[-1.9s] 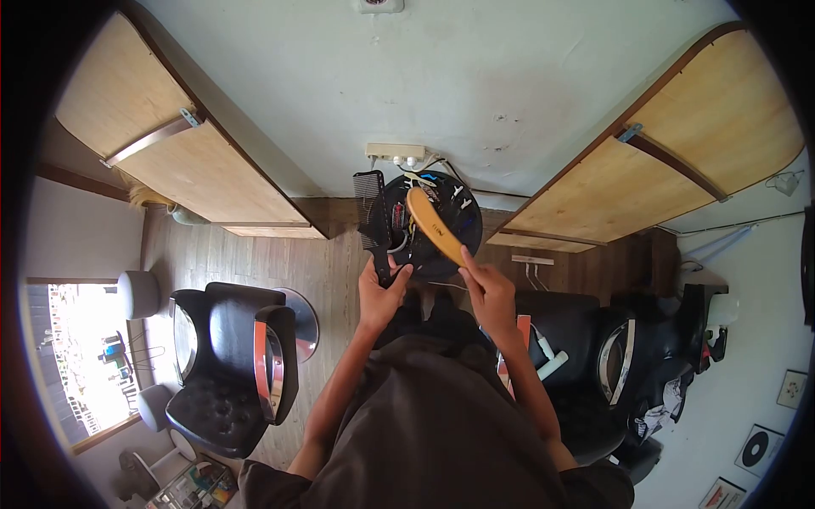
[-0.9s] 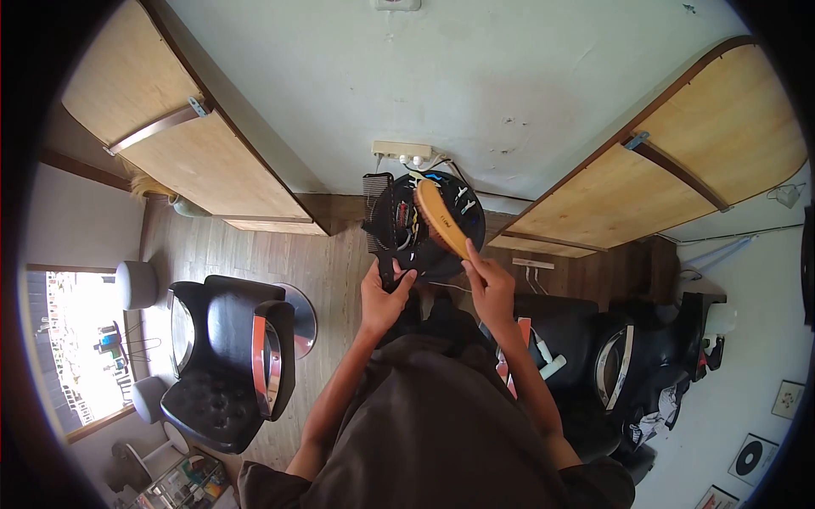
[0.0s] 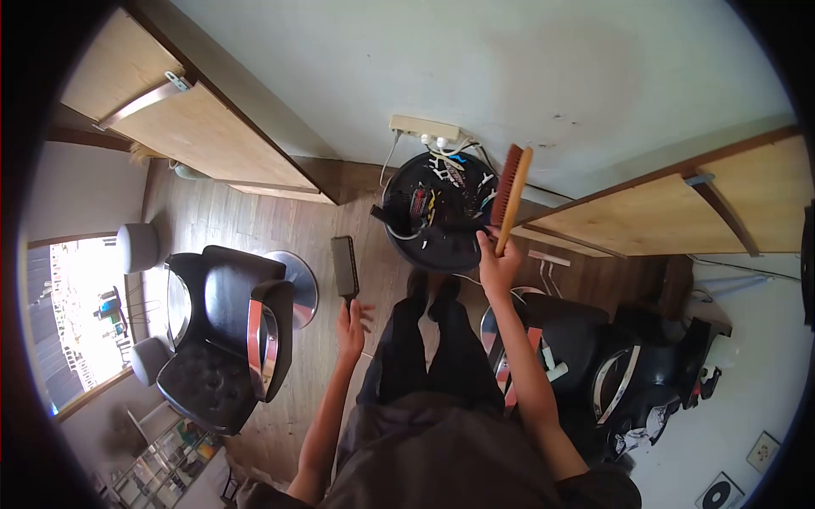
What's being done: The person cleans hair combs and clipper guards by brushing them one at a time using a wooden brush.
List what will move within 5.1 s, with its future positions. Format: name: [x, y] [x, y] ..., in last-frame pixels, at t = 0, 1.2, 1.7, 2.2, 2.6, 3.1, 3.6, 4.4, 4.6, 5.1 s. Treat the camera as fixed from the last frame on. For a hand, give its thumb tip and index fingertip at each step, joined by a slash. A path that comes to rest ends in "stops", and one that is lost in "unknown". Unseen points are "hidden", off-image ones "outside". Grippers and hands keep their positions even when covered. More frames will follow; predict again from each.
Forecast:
wooden brush: [512, 193] [416, 184] [435, 261] [458, 245] [473, 269] [482, 250] [523, 213] [529, 226] [520, 219] [507, 198]
wide black comb: [345, 271] [384, 289] [415, 276] [455, 284] [454, 280] [463, 263] [499, 252] [491, 244] [488, 244] [471, 224]
left hand: [353, 300]/[362, 308] [384, 318]/[391, 326] [413, 297]/[424, 298] [447, 307]/[454, 309] [449, 296]/[458, 302] [458, 280]/[468, 287] [494, 282]/[501, 289] [481, 273]/[492, 281] [481, 275]/[489, 282] [458, 256]/[469, 265]
right hand: [480, 232]/[486, 230] [423, 211]/[431, 206] [463, 307]/[464, 284] [475, 301]/[481, 278] [494, 323]/[500, 306] [510, 303]/[513, 282] [532, 270]/[546, 243] [541, 277]/[552, 255] [536, 272]/[544, 249] [522, 256]/[530, 231]

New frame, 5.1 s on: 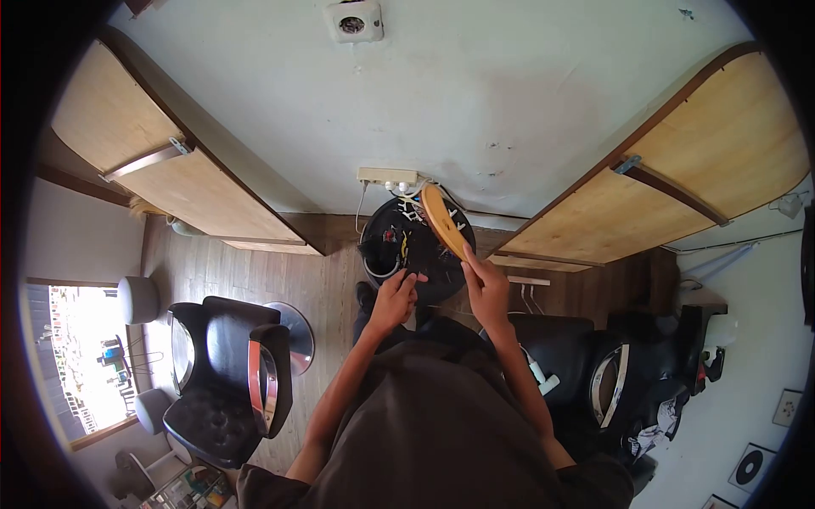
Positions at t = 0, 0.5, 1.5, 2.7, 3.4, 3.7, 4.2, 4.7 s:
wooden brush: [443, 221] [434, 206] [462, 232] [459, 227] [414, 248] [430, 240] [425, 239] [435, 249]
wide black comb: [420, 248] [429, 259] [435, 263] [434, 268] [432, 280] [427, 268] stops
left hand: [412, 276]/[424, 283] [423, 287]/[431, 294] [428, 291]/[438, 298] [427, 296]/[437, 302] [439, 296]/[444, 299] [429, 289]/[440, 295] stops
right hand: [465, 267]/[466, 244] [449, 247]/[454, 224] [482, 274]/[481, 253] [478, 267]/[479, 245] [445, 286]/[441, 264] [461, 281]/[458, 259] [451, 280]/[450, 257] [464, 291]/[461, 270]

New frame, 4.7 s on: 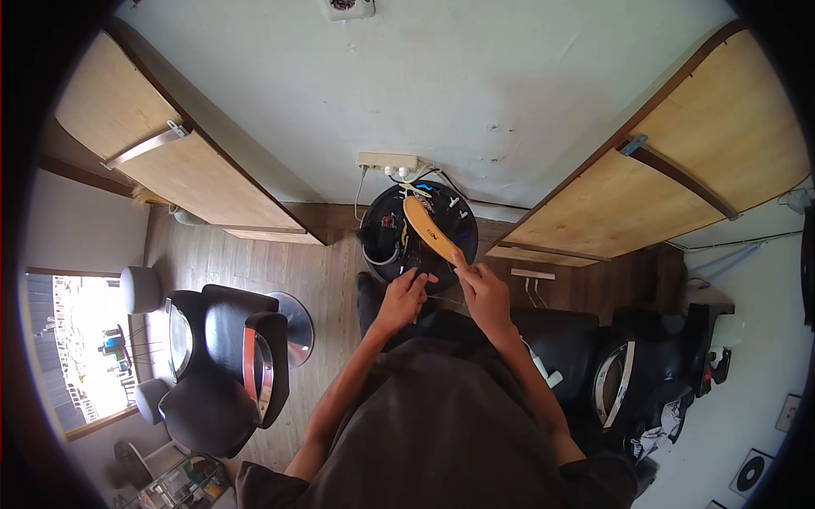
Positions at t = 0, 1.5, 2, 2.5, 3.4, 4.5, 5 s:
wooden brush: [429, 229] [428, 218] [435, 219] [441, 203] [419, 247] [420, 246] [426, 225]
wide black comb: [423, 253] [423, 260] [416, 256] [426, 255] [401, 254] [405, 254] [416, 255]
left hand: [423, 275]/[434, 282] [420, 286]/[430, 294] [411, 283]/[422, 292] [408, 280]/[418, 284] [404, 277]/[408, 277] [409, 276]/[410, 274] [421, 287]/[422, 285]
right hand: [460, 274]/[456, 251] [453, 260]/[452, 239] [461, 262]/[458, 239] [459, 246]/[465, 225] [449, 288]/[447, 266] [447, 290]/[447, 266] [447, 270]/[450, 247]

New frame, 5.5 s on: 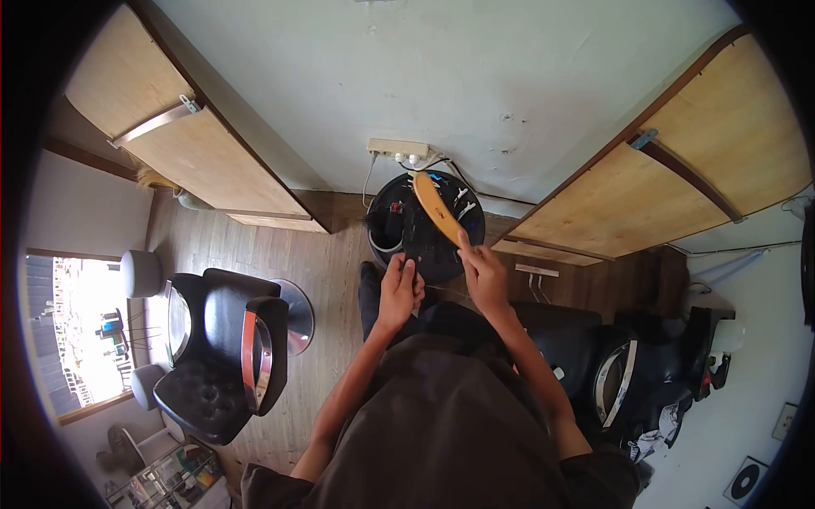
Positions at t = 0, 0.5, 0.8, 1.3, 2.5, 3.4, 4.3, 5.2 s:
wooden brush: [437, 209] [432, 219] [426, 212] [455, 192] [429, 219] [449, 213] [462, 199] [468, 214]
wide black comb: [414, 233] [413, 230] [412, 232] [427, 238] [418, 238] [423, 237] [434, 234] [428, 218]
left hand: [412, 260]/[415, 262] [419, 257]/[419, 252] [415, 255]/[418, 253] [426, 271]/[428, 271] [417, 260]/[422, 262] [420, 268]/[424, 271] [432, 267]/[433, 267] [424, 247]/[428, 250]
right hand: [464, 255]/[463, 231] [456, 281]/[455, 245] [455, 269]/[453, 236] [477, 242]/[477, 215] [463, 266]/[459, 242] [473, 260]/[472, 237] [485, 253]/[483, 222] [489, 262]/[489, 236]

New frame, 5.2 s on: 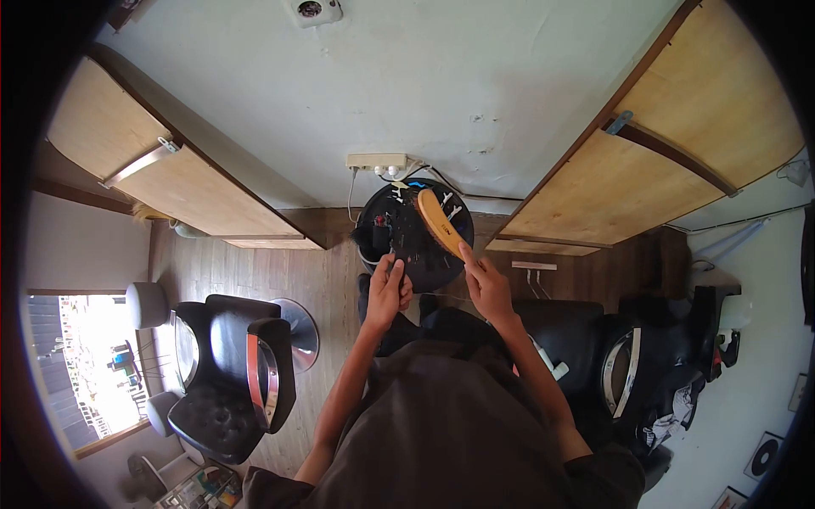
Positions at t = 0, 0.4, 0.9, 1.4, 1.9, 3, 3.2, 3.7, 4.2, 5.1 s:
wooden brush: [441, 224] [430, 213] [449, 219] [441, 227] [430, 226] [436, 242] [422, 234] [431, 209] [419, 230] [432, 227]
left hand: [400, 261]/[405, 264] [409, 262]/[410, 258] [399, 255]/[401, 250] [404, 255]/[407, 254] [408, 248]/[411, 247] [402, 250]/[407, 253] [403, 249]/[407, 251] [416, 266]/[419, 266] [400, 263]/[403, 261] [394, 266]/[400, 268]
right hand: [468, 270]/[463, 244] [463, 261]/[456, 235] [476, 267]/[469, 241] [474, 271]/[466, 246] [465, 274]/[456, 249] [475, 286]/[466, 264] [458, 283]/[448, 258] [451, 265]/[452, 235] [452, 279]/[444, 254] [459, 277]/[454, 253]

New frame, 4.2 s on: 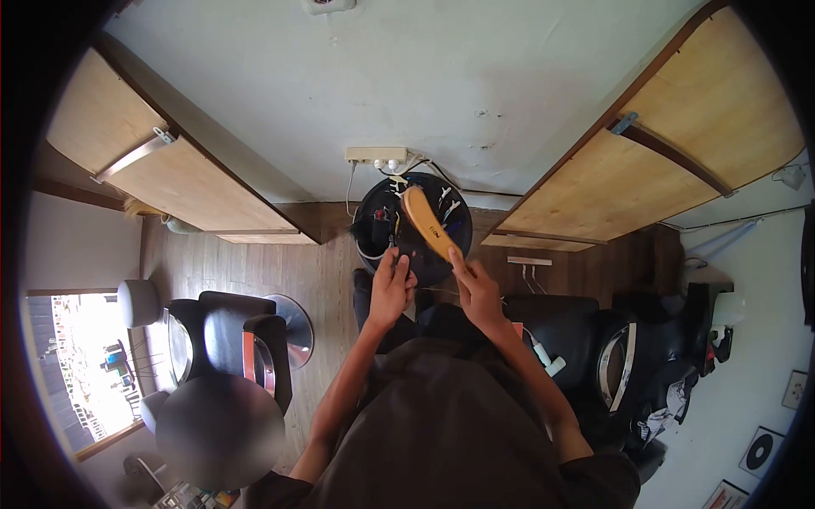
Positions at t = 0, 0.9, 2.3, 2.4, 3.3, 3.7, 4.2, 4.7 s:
wooden brush: [427, 224] [439, 222] [426, 249] [430, 254] [447, 236] [446, 215] [438, 227] [437, 217]
wide black comb: [404, 230] [405, 234] [406, 252] [404, 249] [408, 247] stops
left hand: [407, 258]/[410, 256] [402, 261]/[408, 263] [410, 273]/[414, 274] [405, 270]/[411, 272] [400, 274]/[408, 276] [401, 275]/[407, 277] [399, 271]/[403, 270] [406, 274]/[410, 275]
right hand: [460, 274]/[453, 249] [466, 272]/[463, 248] [468, 286]/[457, 264] [473, 293]/[461, 273] [476, 278]/[470, 256] [469, 262]/[464, 239] [466, 273]/[461, 249] [465, 262]/[462, 238]

